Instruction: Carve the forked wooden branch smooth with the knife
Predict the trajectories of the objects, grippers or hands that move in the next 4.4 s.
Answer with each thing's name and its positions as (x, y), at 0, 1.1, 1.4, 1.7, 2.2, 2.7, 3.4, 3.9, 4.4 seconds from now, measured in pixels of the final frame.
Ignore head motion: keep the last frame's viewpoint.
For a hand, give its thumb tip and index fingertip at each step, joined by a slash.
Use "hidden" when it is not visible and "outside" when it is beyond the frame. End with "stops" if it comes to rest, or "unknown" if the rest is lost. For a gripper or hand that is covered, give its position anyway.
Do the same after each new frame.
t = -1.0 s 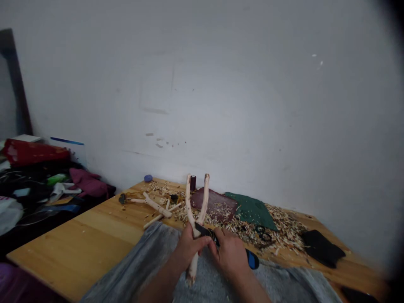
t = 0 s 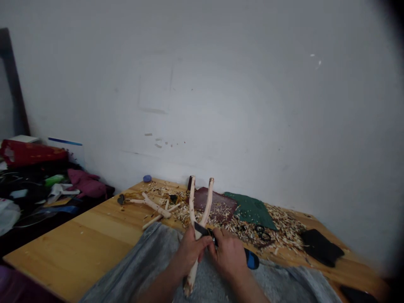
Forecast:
left hand: (210, 236)/(203, 233) (211, 237)/(204, 233) (212, 235)/(204, 237) (211, 232)/(205, 237) (212, 232)/(204, 235) (209, 235)/(202, 232) (209, 231)/(201, 232) (206, 233)/(198, 226) (209, 237)/(202, 231)

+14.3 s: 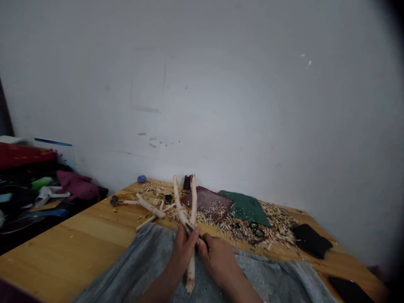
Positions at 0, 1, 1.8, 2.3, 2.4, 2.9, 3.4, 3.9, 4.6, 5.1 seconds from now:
Y-shaped peeled wooden branch: (189, 231) (190, 232) (191, 232) (193, 236) stops
knife with black and blue handle: (209, 247) (212, 242) (215, 241) stops
left hand: (198, 226)/(194, 223) (202, 229)/(196, 225) (201, 228)/(195, 229) (205, 238)/(199, 237) (207, 239)/(201, 238) (207, 235)/(203, 244) (207, 234)/(201, 235) (208, 242)/(202, 240) (207, 239)/(202, 238) (207, 238)/(201, 236)
right hand: (199, 239)/(202, 247) (203, 238)/(206, 241) (205, 234)/(208, 240) (205, 240)/(208, 240) (206, 241)/(209, 241) (205, 240)/(209, 240) (209, 238)/(210, 240) (205, 240)/(209, 241) (206, 238)/(210, 241) (208, 239)/(210, 241)

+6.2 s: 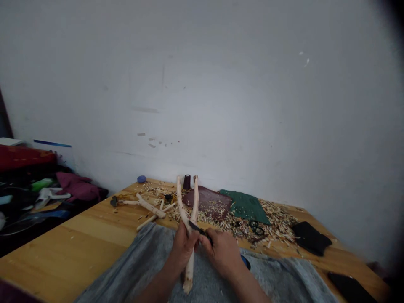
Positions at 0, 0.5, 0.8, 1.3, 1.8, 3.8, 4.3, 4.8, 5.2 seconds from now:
knife with black and blue handle: (212, 241) (211, 242) (212, 242) (213, 242) (211, 243) (211, 244) (213, 240) (220, 232) (215, 234)
right hand: (201, 235)/(205, 243) (202, 235)/(206, 244) (202, 236)/(206, 245) (202, 235)/(206, 243) (201, 235)/(204, 246) (200, 237)/(204, 245) (202, 235)/(207, 240) (213, 225)/(214, 233) (205, 236)/(205, 225)

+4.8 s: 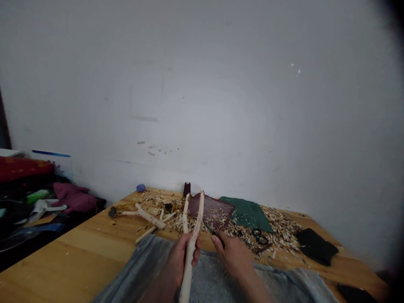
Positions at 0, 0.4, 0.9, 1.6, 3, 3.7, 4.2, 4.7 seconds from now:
Y-shaped peeled wooden branch: (191, 244) (197, 246) (204, 249) (200, 246) (196, 239) (193, 240) stops
knife with black and blue handle: (223, 243) (217, 245) (221, 246) (229, 237) (215, 246) (210, 246) (211, 247) (208, 251)
left hand: (196, 233)/(198, 239) (203, 240)/(201, 246) (201, 270)/(210, 250) (206, 253)/(209, 249) (200, 256)/(201, 248) (198, 258)/(199, 251) (196, 261)/(200, 248) (199, 259)/(199, 252)
right hand: (215, 236)/(216, 243) (208, 247)/(207, 236) (211, 244)/(209, 249) (219, 233)/(219, 229) (212, 238)/(208, 249) (208, 245)/(206, 251) (208, 245)/(207, 250) (207, 249)/(206, 255)

